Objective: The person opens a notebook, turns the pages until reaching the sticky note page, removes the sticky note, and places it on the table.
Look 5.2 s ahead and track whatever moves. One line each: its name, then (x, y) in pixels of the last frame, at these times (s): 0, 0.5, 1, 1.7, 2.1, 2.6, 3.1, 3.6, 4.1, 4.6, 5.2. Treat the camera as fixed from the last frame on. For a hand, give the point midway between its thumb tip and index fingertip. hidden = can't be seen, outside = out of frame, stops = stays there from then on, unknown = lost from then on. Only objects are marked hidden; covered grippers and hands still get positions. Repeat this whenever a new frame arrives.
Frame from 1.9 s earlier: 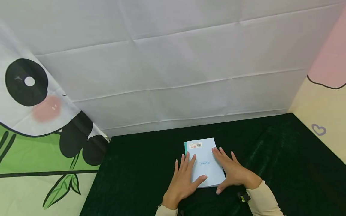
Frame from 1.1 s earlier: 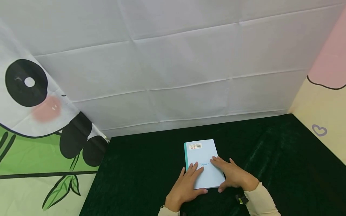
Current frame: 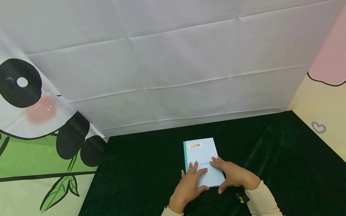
light blue lined notebook: (203, 163) (203, 163) (203, 163) (203, 163) (197, 160) (201, 160) (202, 161) (191, 162) (185, 162) (185, 162) (184, 165)
left hand: (203, 178) (205, 177) (203, 175) (194, 166) (181, 161) (185, 166) (190, 172) (169, 164) (157, 162) (157, 172) (169, 185)
right hand: (209, 176) (207, 175) (205, 166) (210, 174) (208, 173) (207, 174) (207, 162) (206, 169) (203, 174) (203, 177) (204, 180)

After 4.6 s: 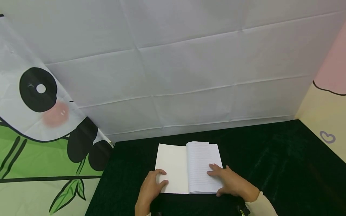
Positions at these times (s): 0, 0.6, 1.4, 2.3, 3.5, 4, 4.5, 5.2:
left hand: (161, 178) (173, 191) (193, 189) (196, 189) (189, 178) (185, 176) (177, 172) (160, 176)
right hand: (207, 184) (208, 188) (205, 185) (204, 183) (208, 170) (207, 174) (206, 185) (206, 185)

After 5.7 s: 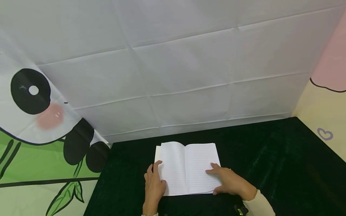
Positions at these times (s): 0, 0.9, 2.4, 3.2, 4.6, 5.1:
left hand: (157, 172) (176, 179) (190, 185) (187, 180) (169, 167) (164, 173)
right hand: (205, 182) (208, 181) (202, 173) (210, 162) (205, 181) (205, 180)

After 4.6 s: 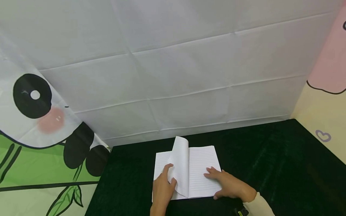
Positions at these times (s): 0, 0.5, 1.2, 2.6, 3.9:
left hand: (168, 172) (163, 177) (160, 185) (174, 186) (193, 197)

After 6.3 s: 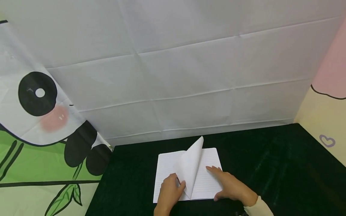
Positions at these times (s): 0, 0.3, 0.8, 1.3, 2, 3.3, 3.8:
left hand: (177, 179) (165, 174) (159, 176) (153, 184) (152, 188) (192, 192) (190, 197)
right hand: (206, 182) (206, 185) (206, 185) (206, 189) (209, 194) (206, 182) (204, 181)

